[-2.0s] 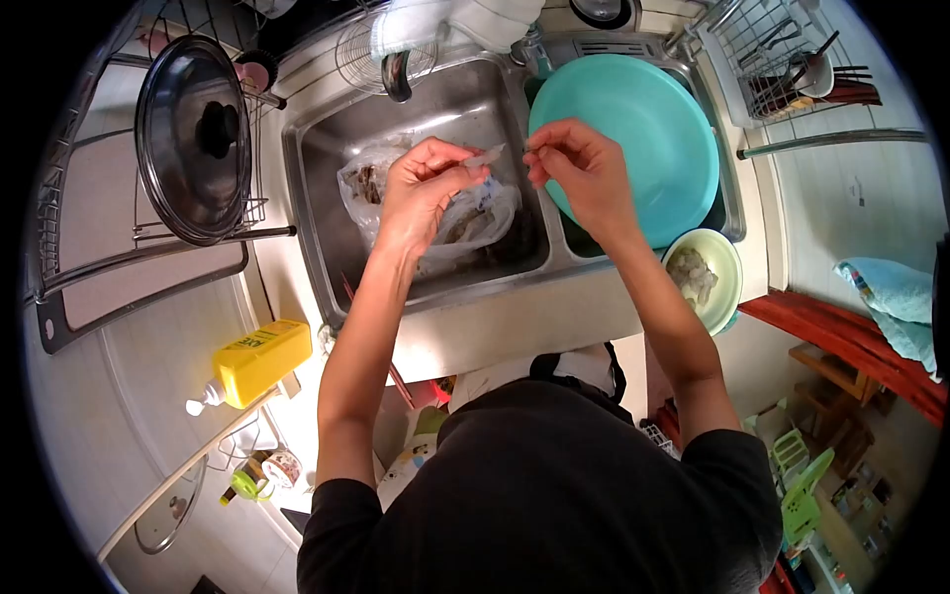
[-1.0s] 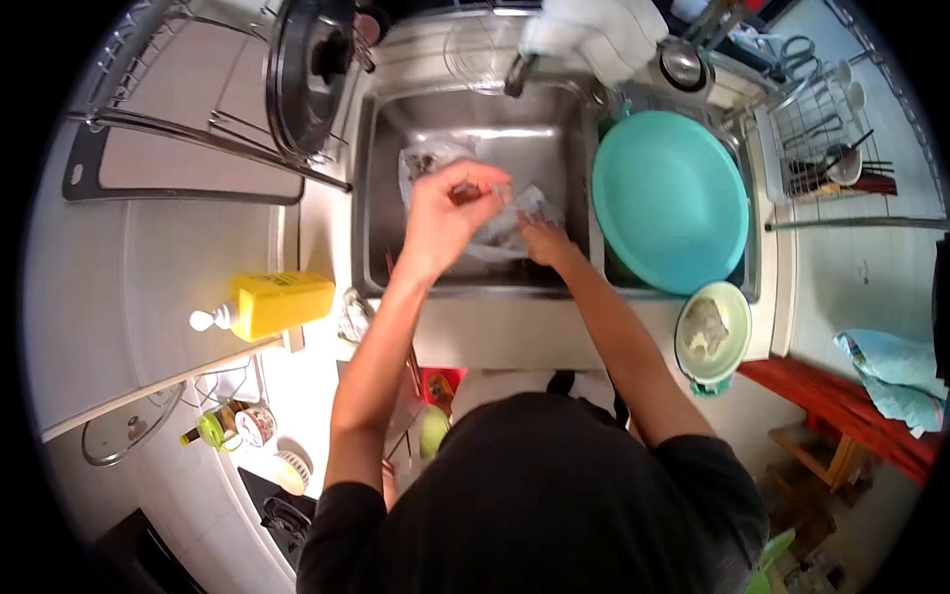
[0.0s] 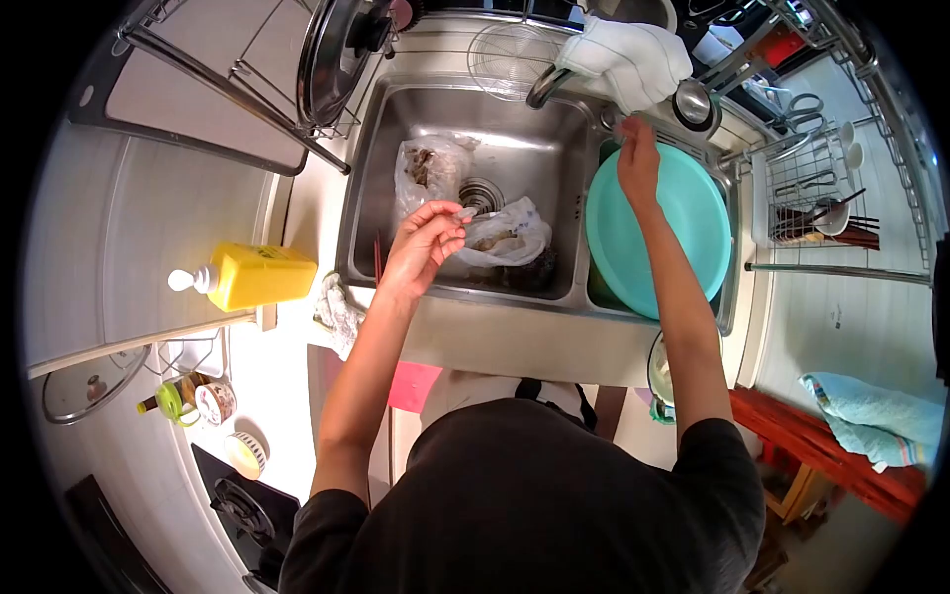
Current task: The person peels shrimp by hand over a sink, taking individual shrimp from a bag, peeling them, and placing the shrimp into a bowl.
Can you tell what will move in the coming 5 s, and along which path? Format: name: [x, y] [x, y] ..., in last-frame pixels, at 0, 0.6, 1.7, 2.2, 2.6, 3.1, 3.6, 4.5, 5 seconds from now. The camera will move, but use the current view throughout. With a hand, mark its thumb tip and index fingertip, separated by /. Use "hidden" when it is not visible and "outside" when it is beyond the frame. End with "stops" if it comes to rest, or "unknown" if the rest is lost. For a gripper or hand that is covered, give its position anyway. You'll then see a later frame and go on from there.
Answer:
small translucent shrimp: [465, 215] [515, 139] [490, 145] [471, 142] [447, 169] [487, 217] [562, 265] hidden hidden
left hand: [453, 221]/[456, 208] [496, 142]/[501, 132] [486, 142]/[492, 135] [457, 128]/[465, 129] [439, 178]/[450, 166] [469, 202]/[470, 203] [429, 256]/[428, 249] [497, 218]/[499, 216] [509, 214]/[508, 218]
right hand: [629, 143]/[628, 120] [522, 140]/[523, 138] [496, 145]/[486, 131] [516, 145]/[494, 152] [491, 223]/[486, 212] [498, 211]/[494, 205] [572, 276]/[571, 266] [510, 221]/[508, 204] [519, 224]/[515, 210]

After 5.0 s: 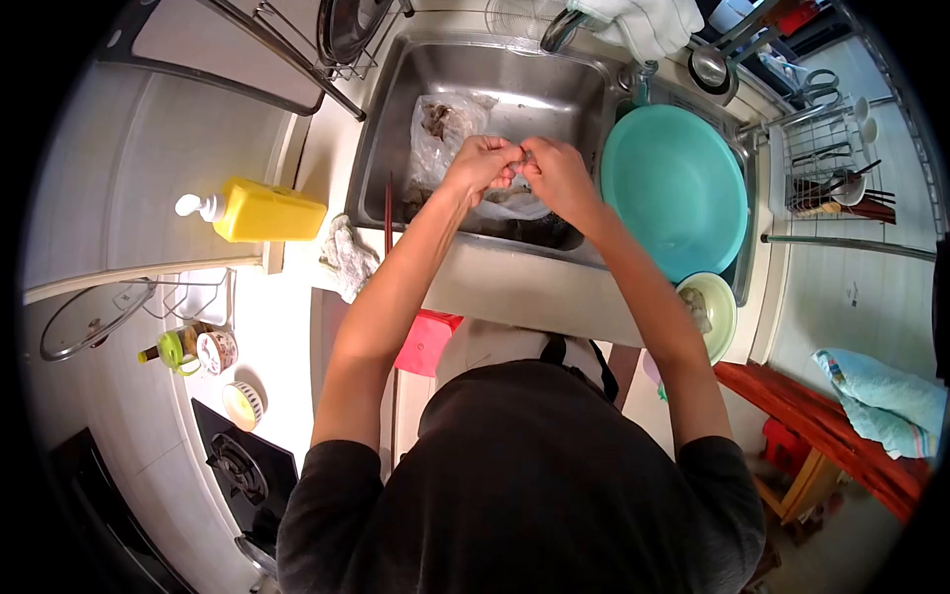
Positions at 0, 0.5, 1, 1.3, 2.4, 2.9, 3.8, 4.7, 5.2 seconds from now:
gray raw shrimp: [521, 160] [523, 158] [524, 155] [530, 161] [544, 161] [545, 148] [550, 148] [542, 138] [563, 125]
left hand: [521, 152]/[520, 157] [535, 156]/[535, 160] [508, 158]/[511, 146] [527, 170]/[521, 163] [520, 153]/[522, 153] [512, 158]/[517, 152] [491, 151]/[503, 149] [529, 136]/[534, 130] [513, 156]/[520, 152]
right hand: [530, 161]/[527, 147] [549, 159]/[537, 156] [540, 170]/[536, 156] [534, 150]/[528, 151] [556, 161]/[552, 153] [561, 152]/[563, 144] [565, 149]/[551, 136] [546, 138]/[544, 132] [580, 123]/[569, 108]

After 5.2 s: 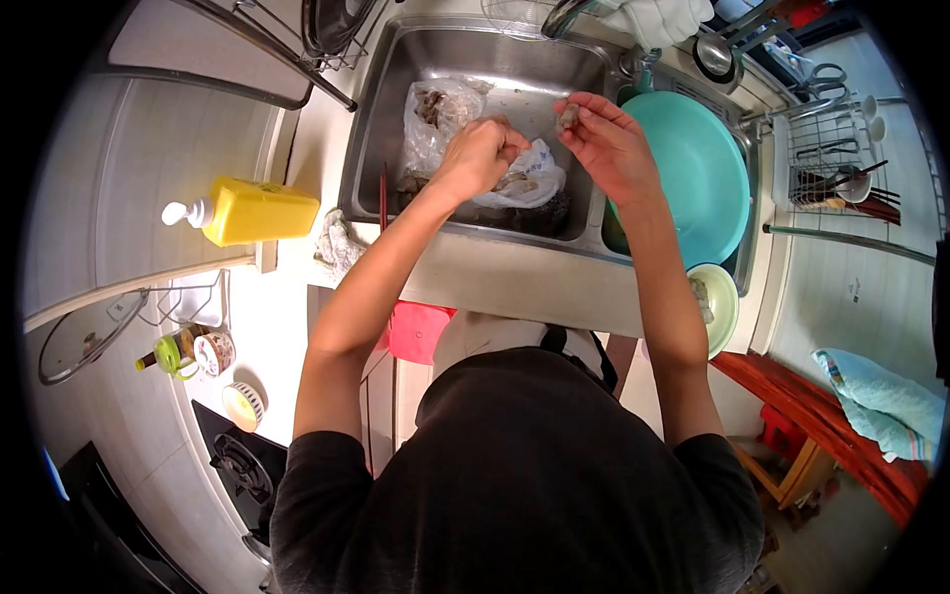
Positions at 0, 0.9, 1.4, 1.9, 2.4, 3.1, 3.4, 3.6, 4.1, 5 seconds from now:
gray raw shrimp: [567, 116] [555, 108] [553, 112] [563, 111] [554, 130] [542, 114] [539, 124] [551, 122] [550, 132] [552, 130]
left hand: [513, 147]/[520, 142] [537, 128]/[535, 117] [528, 121]/[534, 118] [527, 116]/[533, 113] [539, 131]/[546, 114] [528, 111]/[535, 107] [525, 116]/[533, 114] [508, 104]/[514, 101] [533, 134]/[536, 126] [535, 128]/[537, 118]
right hand: [585, 114]/[573, 98] [577, 109]/[572, 95] [574, 111]/[570, 100] [583, 113]/[573, 97] [566, 117]/[557, 109] [563, 113]/[556, 108] [554, 124]/[549, 118] [568, 120]/[560, 115] [555, 136]/[552, 127] [557, 134]/[553, 125]

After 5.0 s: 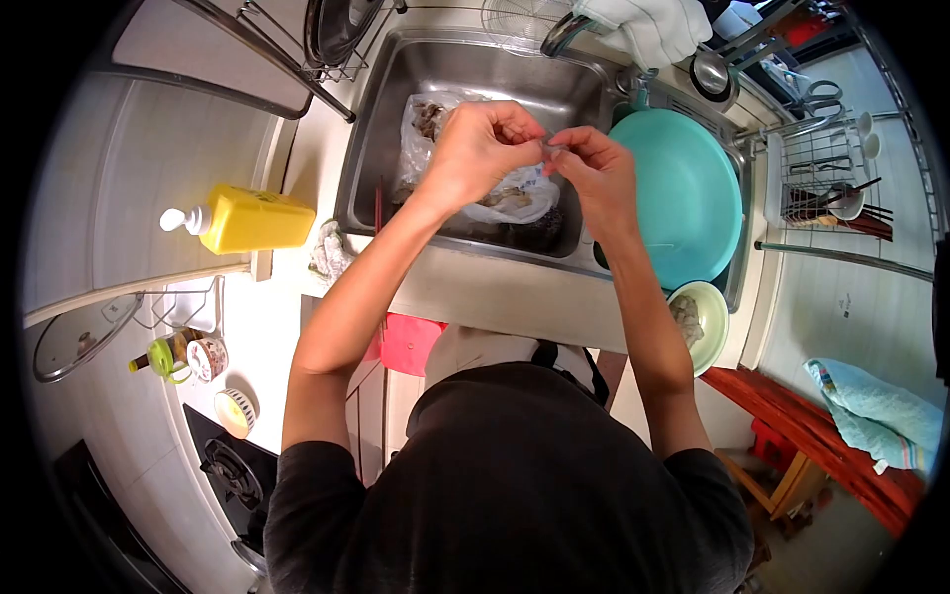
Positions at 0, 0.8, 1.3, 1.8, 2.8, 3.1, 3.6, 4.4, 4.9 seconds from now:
gray raw shrimp: [549, 150] [563, 148] [549, 144] [544, 148] [518, 149] [517, 148] [513, 139] stops
left hand: [533, 148]/[535, 138] [518, 138]/[531, 131] [525, 136]/[537, 130] [524, 139]/[534, 131] [510, 151]/[517, 142] [514, 156]/[519, 150] [510, 144]/[512, 135] stops
right hand: [554, 155]/[550, 145] [586, 161]/[584, 153] [568, 142]/[556, 135] [564, 140]/[546, 134] [539, 147]/[536, 140] [525, 153]/[527, 149] [574, 140]/[573, 135] [538, 146]/[541, 138] [569, 144]/[562, 144]

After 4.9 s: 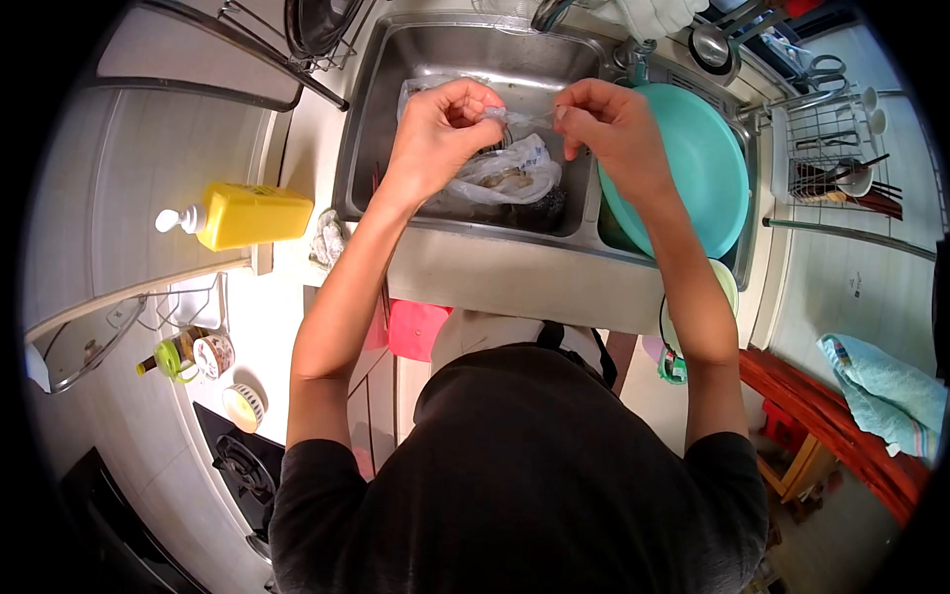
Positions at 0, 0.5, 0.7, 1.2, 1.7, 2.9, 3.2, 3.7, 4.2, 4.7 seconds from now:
gray raw shrimp: [502, 116] [493, 115] [504, 121] [501, 122] [506, 124] [505, 116] [493, 112] [474, 111] [516, 69] [516, 59]
left hand: [497, 123]/[499, 114] [488, 120]/[494, 113] [499, 125]/[508, 112] [504, 132]/[505, 119] [513, 138]/[515, 119] [507, 131]/[513, 121] [505, 125]/[510, 119] [454, 104]/[464, 107] [514, 55]/[522, 63] [516, 61]/[519, 58]
right hand: [562, 116]/[555, 117] [549, 123]/[547, 113] [536, 125]/[534, 122] [533, 126]/[537, 119] [540, 132]/[539, 126] [549, 140]/[556, 134] [555, 125]/[555, 115] [524, 168]/[522, 136] [626, 78]/[626, 71] [525, 38]/[519, 49]

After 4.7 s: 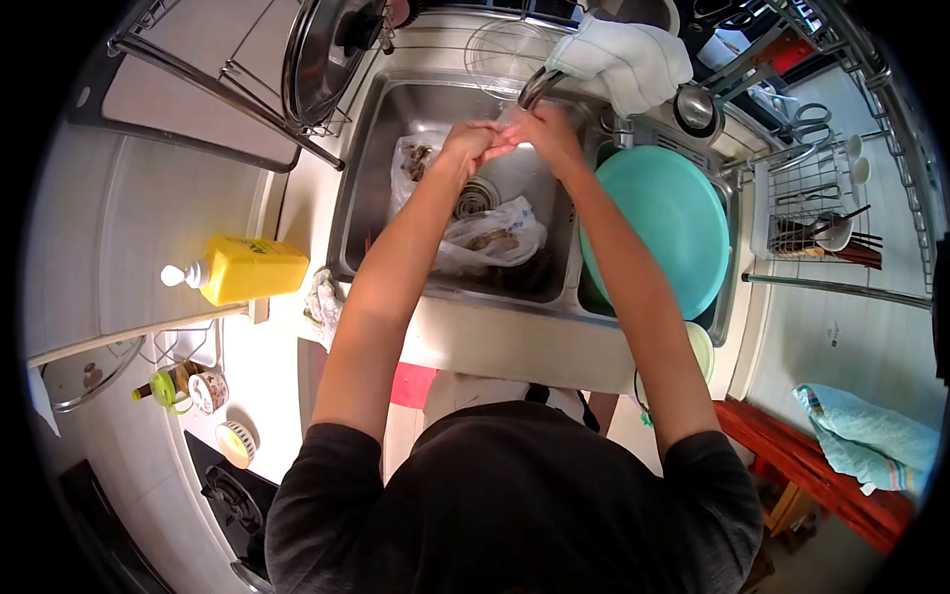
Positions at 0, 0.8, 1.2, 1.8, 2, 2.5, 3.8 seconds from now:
gray raw shrimp: [505, 131] [504, 136] [509, 133] [492, 143] [498, 149] [505, 158] [668, 355]
left hand: [504, 131]/[507, 128] [489, 138]/[498, 125] [491, 134]/[502, 121] [472, 127]/[481, 128] [491, 149]/[497, 144] [454, 157]/[445, 158] [406, 239]/[403, 232]
right hand: [513, 112]/[507, 122] [515, 130]/[510, 128] [517, 129]/[511, 126] [514, 149]/[513, 142] [512, 155]/[514, 144] [514, 166]/[515, 155] [672, 356]/[678, 348]

